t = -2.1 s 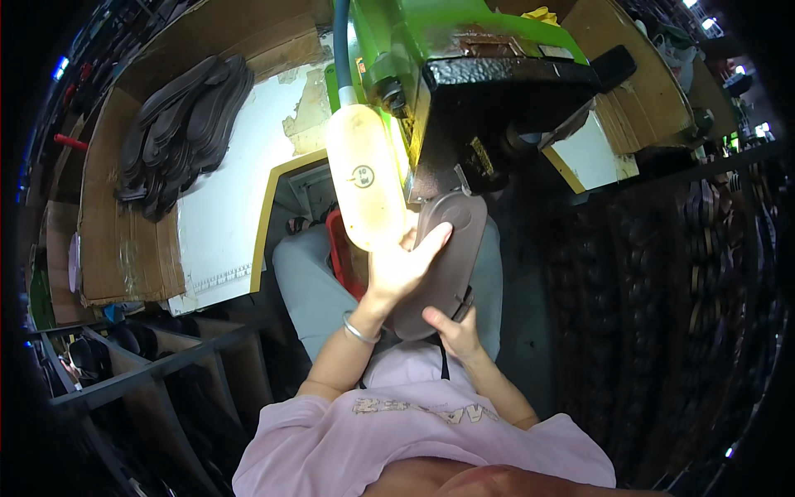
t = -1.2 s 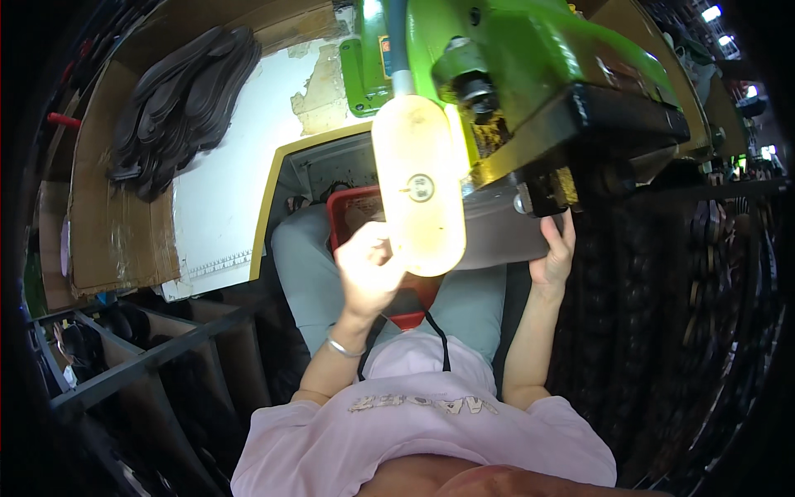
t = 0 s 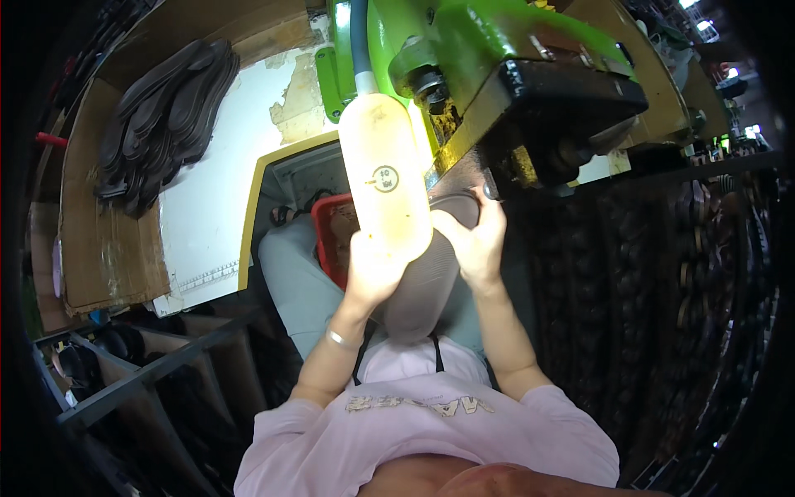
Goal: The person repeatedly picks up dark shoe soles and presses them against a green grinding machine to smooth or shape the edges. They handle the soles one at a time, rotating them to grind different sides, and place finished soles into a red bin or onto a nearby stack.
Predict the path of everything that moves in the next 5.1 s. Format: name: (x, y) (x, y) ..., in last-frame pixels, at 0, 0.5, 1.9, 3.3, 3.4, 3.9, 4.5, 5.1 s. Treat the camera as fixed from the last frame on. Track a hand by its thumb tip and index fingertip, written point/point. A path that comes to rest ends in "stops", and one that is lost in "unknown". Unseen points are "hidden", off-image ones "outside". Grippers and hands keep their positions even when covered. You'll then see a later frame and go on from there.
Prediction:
dark brown shoe sole: (429, 267) (480, 254) (393, 257) (435, 242) (402, 252) (406, 284) (474, 175) (525, 89)
dark brown shoe sole: (199, 99) (199, 99) (199, 99) (199, 99) (199, 99) (199, 99) (197, 90) (224, 221)
left hand: (420, 246)/(417, 228) (414, 242)/(407, 229) (320, 245)/(310, 238) (378, 233)/(366, 232) (337, 237)/(325, 236) (367, 318)/(355, 315) (201, 107)/(171, 108) (223, 241)/(194, 214)
right hand: (433, 216)/(453, 188) (541, 272)/(545, 254) (484, 195)/(482, 183) (529, 173)/(528, 156) (497, 189)/(499, 171) (434, 208)/(444, 198) (562, 133)/(582, 130) (484, 163)/(516, 152)

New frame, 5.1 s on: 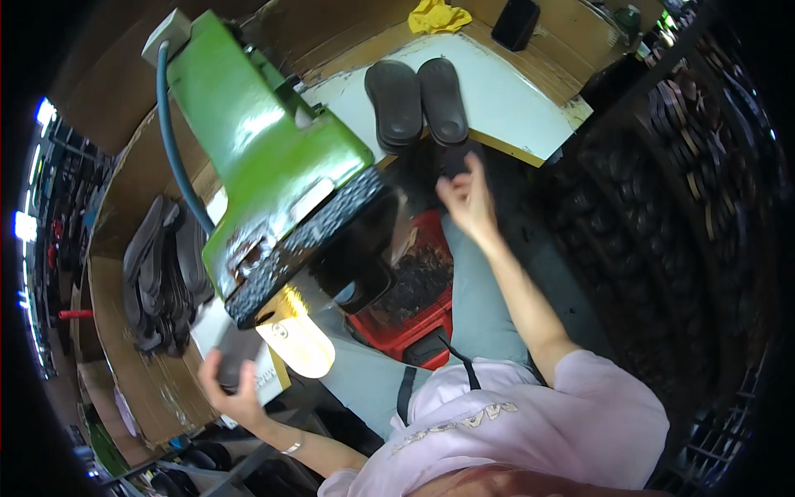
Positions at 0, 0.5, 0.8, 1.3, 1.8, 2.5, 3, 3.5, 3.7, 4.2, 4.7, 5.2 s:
dark brown shoe sole: (240, 348) (430, 314) (427, 313) (400, 289) (377, 336) (442, 296) (422, 315) (453, 283) (431, 276) (340, 343) (407, 331) (458, 91)
left hand: (251, 358)/(219, 346) (434, 287)/(430, 278) (413, 294)/(402, 281) (376, 311)/(360, 292) (397, 355)/(392, 340) (423, 297)/(408, 279) (401, 287)/(395, 282) (412, 290)/(400, 278) (404, 286)/(390, 272) (328, 346)/(315, 334) (451, 352)/(444, 341) (198, 274)/(176, 277)
right hand: (441, 192)/(468, 164) (448, 350)/(443, 323) (478, 341)/(471, 313) (482, 220)/(477, 187) (414, 271)/(407, 224) (525, 293)/(523, 273) (477, 349)/(470, 330) (540, 246)/(537, 224) (508, 178)/(500, 160) (423, 255)/(411, 224) (395, 278)/(403, 252) (473, 120)/(491, 102)

